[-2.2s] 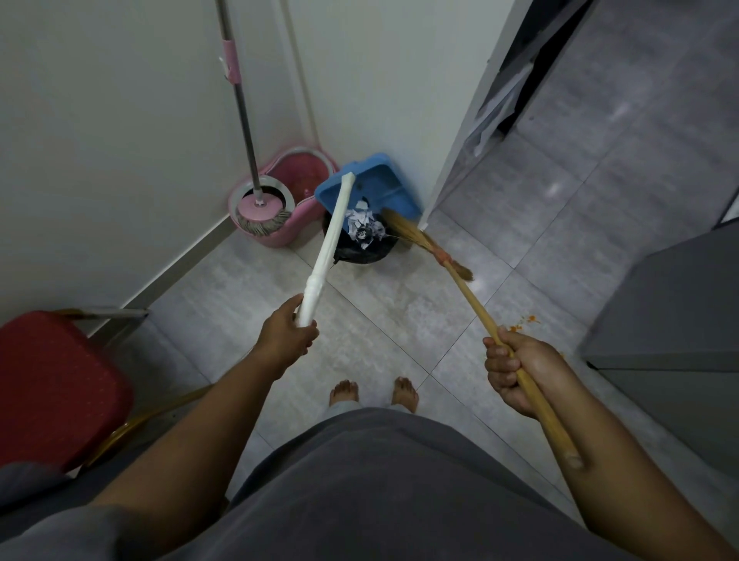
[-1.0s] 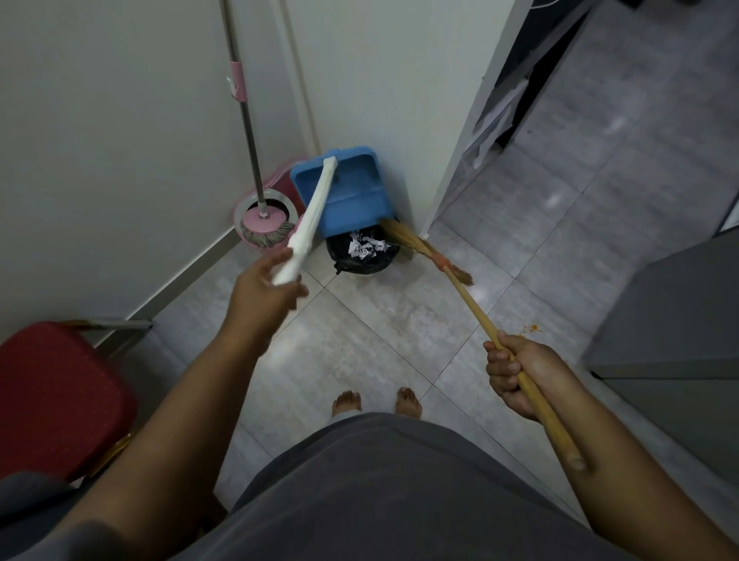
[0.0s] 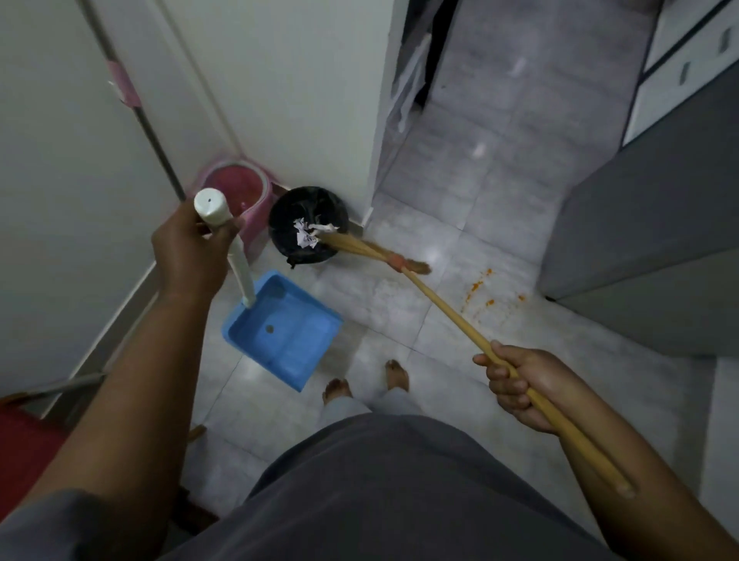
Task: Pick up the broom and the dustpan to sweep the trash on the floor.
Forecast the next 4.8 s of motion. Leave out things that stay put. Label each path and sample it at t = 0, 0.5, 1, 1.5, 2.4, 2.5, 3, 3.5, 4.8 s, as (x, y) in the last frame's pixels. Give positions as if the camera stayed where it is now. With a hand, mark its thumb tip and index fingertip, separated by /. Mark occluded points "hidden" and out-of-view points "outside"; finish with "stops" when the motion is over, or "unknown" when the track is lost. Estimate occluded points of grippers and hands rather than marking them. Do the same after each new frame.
blue dustpan with white handle: (277, 324) (377, 339) (473, 385) (591, 442) (654, 504) (658, 513) (648, 546) outside (647, 554)
straw broom with wooden handle: (436, 301) (609, 403) outside outside outside outside outside outside outside
left hand: (238, 222)/(221, 206) (425, 286)/(429, 263) (719, 410)/outside outside outside outside outside outside outside
right hand: (489, 344)/(476, 361) (667, 384)/(598, 379) outside outside outside outside outside outside outside

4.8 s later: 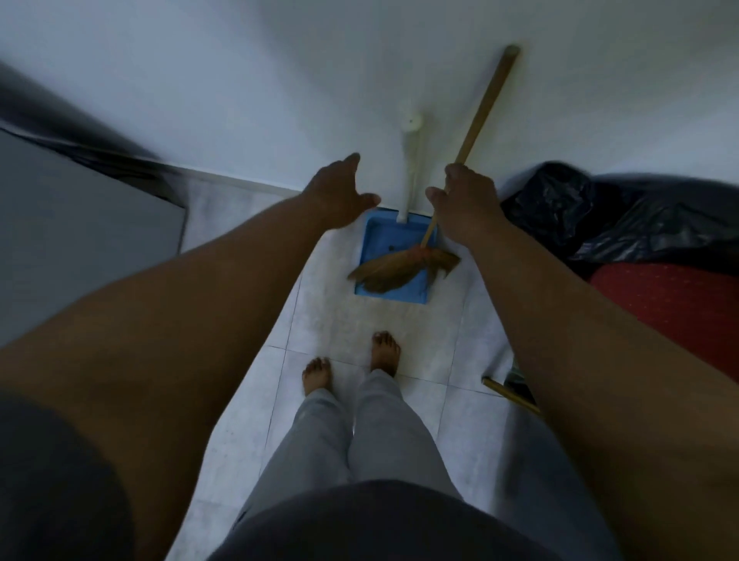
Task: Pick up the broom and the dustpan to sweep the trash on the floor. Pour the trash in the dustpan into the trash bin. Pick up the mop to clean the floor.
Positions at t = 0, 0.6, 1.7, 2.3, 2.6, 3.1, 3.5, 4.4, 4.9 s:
straw broom with wooden handle: (450, 185) (437, 213) stops
left hand: (379, 194)/(354, 148) (128, 352)/(41, 310) outside outside outside outside outside outside outside
right hand: (430, 182)/(448, 172) (222, 281)/(228, 197) outside outside outside outside outside outside unknown

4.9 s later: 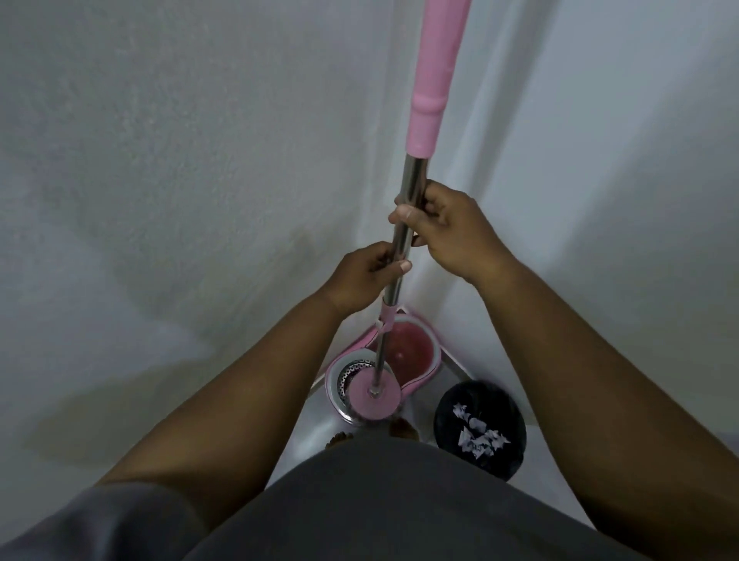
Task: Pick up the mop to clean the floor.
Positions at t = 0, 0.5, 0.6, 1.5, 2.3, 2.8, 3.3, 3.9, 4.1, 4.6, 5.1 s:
pink spin mop: (393, 289) (441, 336) (450, 350) outside outside outside outside outside outside outside outside
left hand: (406, 263)/(403, 266) (415, 379)/(432, 350) (423, 391)/(437, 364) outside outside outside outside outside outside outside outside
right hand: (401, 208)/(398, 206) (477, 264)/(466, 254) (496, 283)/(485, 273) outside unknown

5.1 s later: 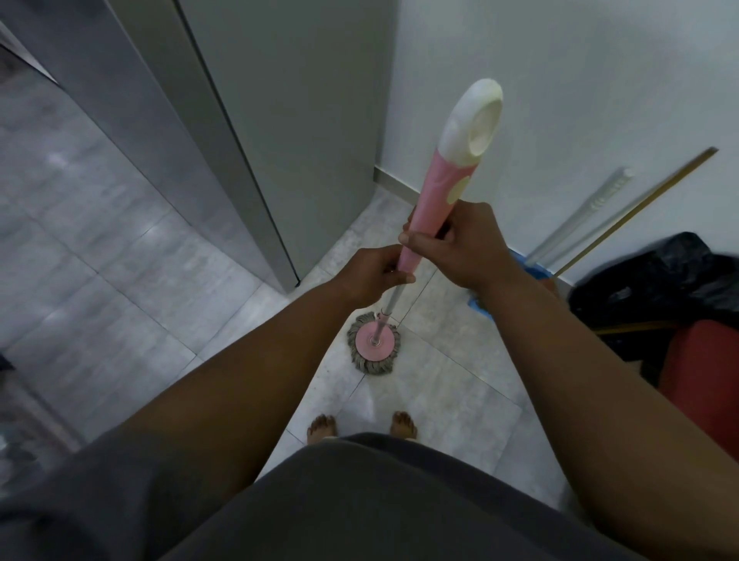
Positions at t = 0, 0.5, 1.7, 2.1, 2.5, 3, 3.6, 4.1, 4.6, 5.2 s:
pink spin mop: (397, 294) (379, 308) (378, 307) (381, 293) (379, 296) (382, 337) (363, 509) (354, 485) (371, 447) (409, 505)
left hand: (409, 279)/(408, 261) (396, 296)/(395, 278) (390, 294)/(386, 281) (394, 280)/(392, 263) (400, 294)/(400, 275) (400, 350)/(404, 331) (364, 504)/(374, 478) (357, 487)/(367, 459) (374, 481)/(387, 447) (409, 519)/(425, 505)
right hand: (403, 231)/(414, 224) (393, 252)/(406, 252) (381, 253)/(391, 249) (384, 239)/(395, 234) (396, 254)/(401, 246) (396, 341)/(404, 323) outside/(354, 541) outside/(345, 521) (393, 515)/(388, 503) outside

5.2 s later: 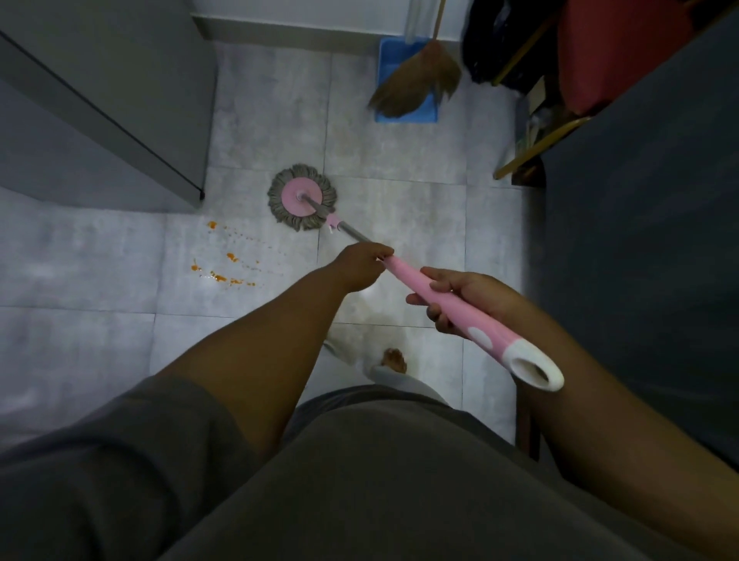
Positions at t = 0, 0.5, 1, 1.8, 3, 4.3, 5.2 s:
pink spin mop: (367, 243) (374, 234) (300, 128) (360, 168) (287, 76) (294, 88) (378, 159)
left hand: (379, 262)/(389, 248) (383, 234)/(389, 246) (320, 137)/(325, 146) (369, 175)/(376, 177) (289, 86)/(298, 85) (298, 96)/(308, 103) (384, 162)/(393, 173)
right hand: (427, 287)/(418, 276) (426, 268)/(418, 274) (334, 135)/(325, 156) (408, 175)/(400, 197) (314, 80)/(308, 89) (321, 97)/(319, 109) (415, 175)/(413, 190)

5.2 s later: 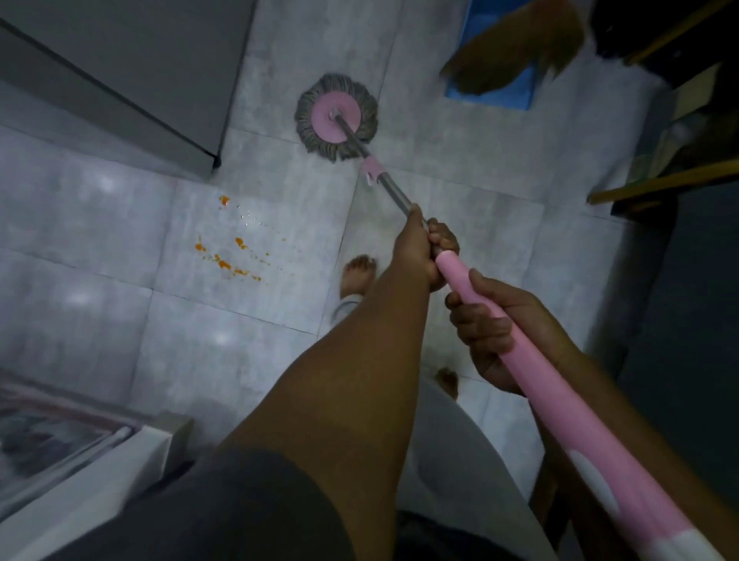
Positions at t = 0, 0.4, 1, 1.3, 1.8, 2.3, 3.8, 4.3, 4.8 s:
pink spin mop: (413, 214) (410, 196) (320, 1) (331, 32) (397, 276) (386, 243) (426, 315) (438, 116) (423, 149)
left hand: (427, 204)/(436, 230) (423, 189)/(432, 212) (337, 6)/(342, 25) (346, 28)/(352, 52) (401, 244)/(417, 278) (389, 220)/(403, 250) (430, 288)/(438, 324) (443, 115)/(445, 135) (429, 140)/(429, 162)
right hand: (466, 273)/(455, 300) (459, 255)/(446, 278) (341, 14)/(334, 37) (355, 50)/(344, 75) (425, 337)/(406, 365) (399, 303)/(382, 325) (443, 398)/(420, 420) (459, 156)/(437, 172) (428, 191)/(408, 211)

